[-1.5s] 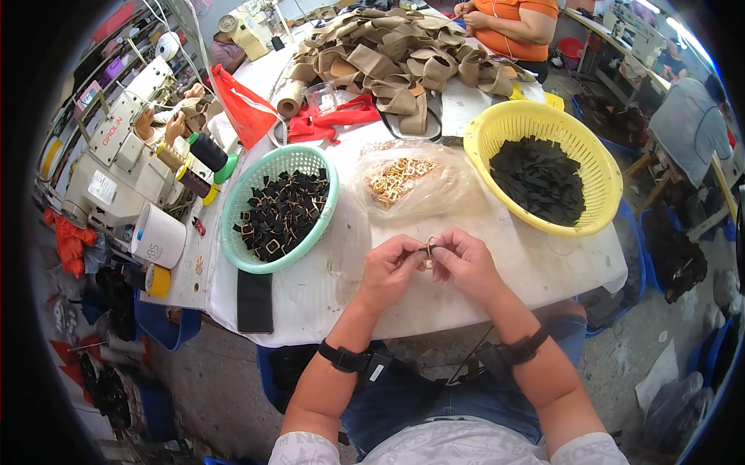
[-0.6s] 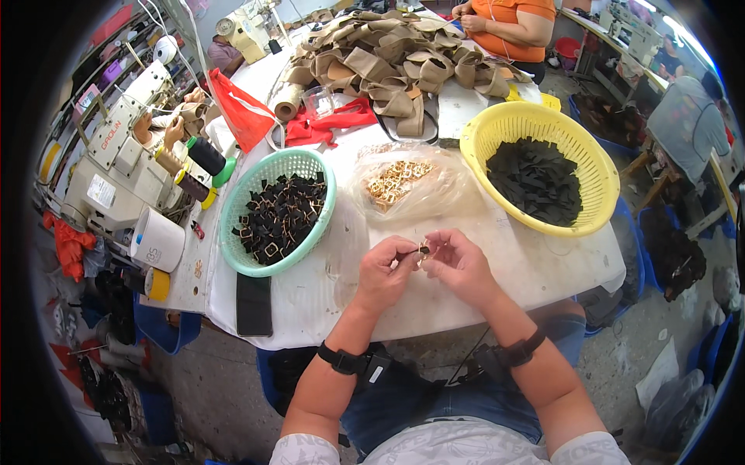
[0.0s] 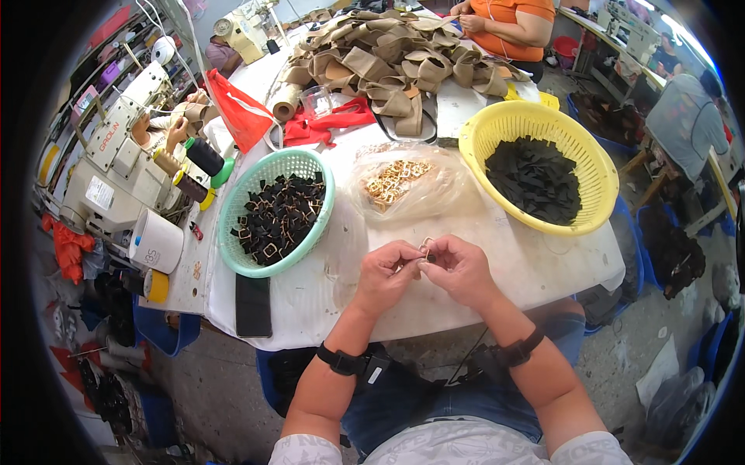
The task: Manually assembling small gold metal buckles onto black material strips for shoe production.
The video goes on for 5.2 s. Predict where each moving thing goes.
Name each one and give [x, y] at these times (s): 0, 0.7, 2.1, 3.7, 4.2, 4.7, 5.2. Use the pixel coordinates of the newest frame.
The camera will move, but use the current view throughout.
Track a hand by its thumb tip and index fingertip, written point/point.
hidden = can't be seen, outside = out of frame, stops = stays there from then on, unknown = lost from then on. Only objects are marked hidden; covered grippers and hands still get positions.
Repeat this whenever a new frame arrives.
small black material strip: [425, 258] [430, 266] hidden hidden hidden hidden [469, 341]
gold square metal buckle: [421, 258] [425, 264] hidden hidden hidden hidden [462, 343]
left hand: [420, 261]/[423, 257] [421, 270]/[421, 269] [425, 263]/[426, 265] [432, 269]/[438, 272] [437, 289]/[442, 301] [439, 298]/[440, 313] [458, 355]/[450, 354]
right hand: [422, 264]/[425, 253] [412, 275]/[431, 271] [427, 256]/[435, 263] [432, 261]/[438, 265] [426, 284]/[441, 290] [429, 292]/[439, 304] [446, 363]/[475, 344]

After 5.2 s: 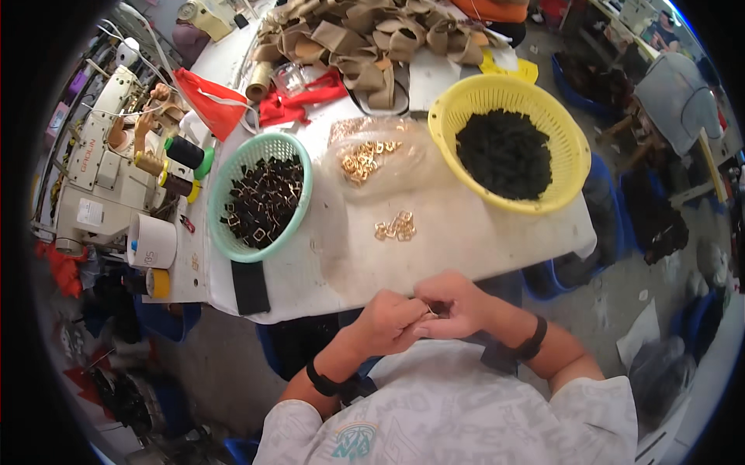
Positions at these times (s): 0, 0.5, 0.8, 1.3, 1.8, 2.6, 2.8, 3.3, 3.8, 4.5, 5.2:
small black material strip: [438, 309] [436, 337] [436, 341] [419, 325] [401, 309] [406, 311] [405, 310] [406, 312] [408, 307] [417, 315] [428, 322]
gold square metal buckle: [432, 312] [430, 339] [434, 342] [411, 318] [396, 309] [403, 309] [403, 310] [404, 311] [405, 307] [413, 316] [424, 322]
left hand: [429, 321]/[422, 321] [421, 348]/[414, 345] [424, 353]/[419, 352] [411, 322]/[401, 335] [393, 306]/[381, 329] [398, 308]/[380, 326] [399, 306]/[382, 326] [400, 309]/[379, 326] [403, 304]/[385, 324] [407, 308]/[411, 328] [418, 315]/[407, 337]
right hand: [418, 330]/[443, 311] [415, 352]/[446, 332] [418, 355]/[443, 339] [407, 337]/[434, 323] [416, 315]/[416, 308] [421, 311]/[417, 313] [422, 311]/[419, 313] [421, 308]/[417, 312] [419, 303]/[414, 306] [410, 329]/[412, 306] [420, 329]/[431, 316]

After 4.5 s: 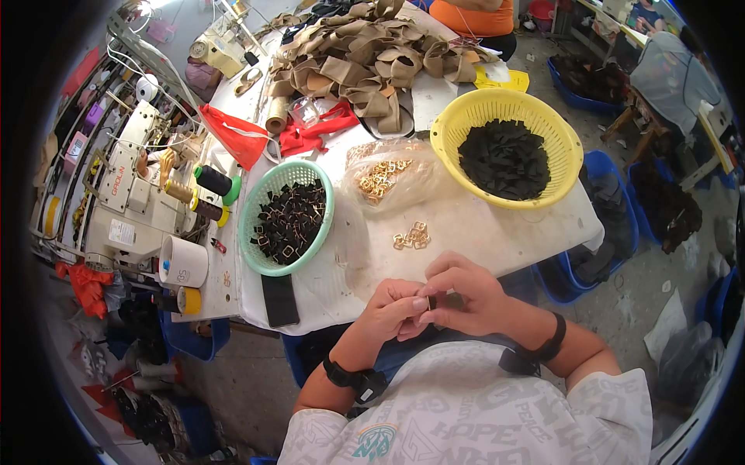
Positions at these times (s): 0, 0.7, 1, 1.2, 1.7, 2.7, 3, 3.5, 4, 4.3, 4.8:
small black material strip: [432, 302] [443, 309] [439, 307] [425, 305] [427, 301] [422, 290] [413, 285] [415, 296] [420, 298] stops
gold square metal buckle: [428, 303] [439, 309] [436, 307] [421, 306] [422, 304] [420, 290] [412, 288] [413, 290] stops
left hand: [423, 297]/[428, 317] [433, 303]/[425, 326] [431, 303]/[421, 325] [419, 303]/[412, 325] [422, 301]/[423, 316] [417, 288]/[408, 308] [408, 283]/[411, 301] [417, 294]/[422, 300] stops
right hand: [426, 315]/[426, 292] [437, 316]/[444, 302] [437, 316]/[441, 302] [442, 310]/[441, 299] [439, 297]/[431, 297] [430, 282]/[426, 288] [423, 293]/[419, 285] [430, 295]/[423, 293] [434, 297]/[428, 298] [435, 296]/[430, 297] [410, 312]/[416, 290]

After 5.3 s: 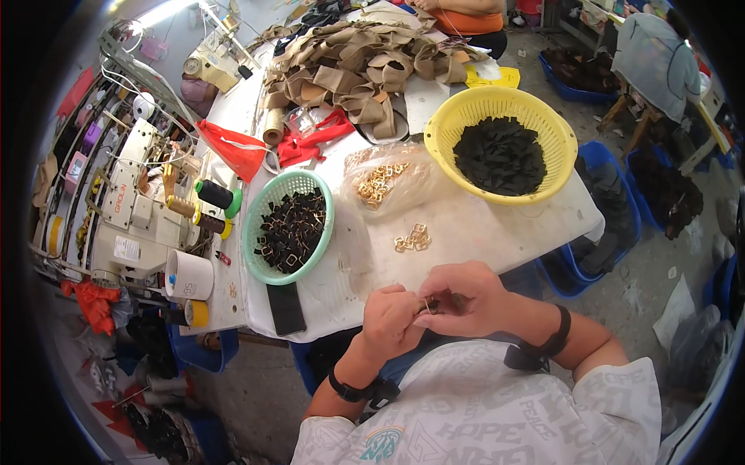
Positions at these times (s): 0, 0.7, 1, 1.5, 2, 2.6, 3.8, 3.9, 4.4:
small black material strip: [431, 306] [418, 297] [413, 293] [421, 296] [422, 296] [417, 278] [419, 276] stops
gold square metal buckle: [427, 306] [430, 303] [412, 290] [419, 295] [419, 295] [415, 281] [425, 277] stops
left hand: [436, 310]/[424, 307] [430, 305]/[422, 316] [405, 291]/[415, 309] [415, 292]/[405, 317] [414, 291]/[401, 313] [406, 273]/[415, 297] [408, 271]/[413, 275] [408, 272]/[414, 275] [409, 266]/[416, 268]
right hand: [420, 323]/[425, 300] [425, 318]/[425, 300] [430, 292]/[419, 285] [435, 295]/[430, 296] [432, 290]/[427, 300] [428, 294]/[427, 281] [433, 283]/[434, 273] [434, 282]/[434, 274] [437, 272]/[431, 269]

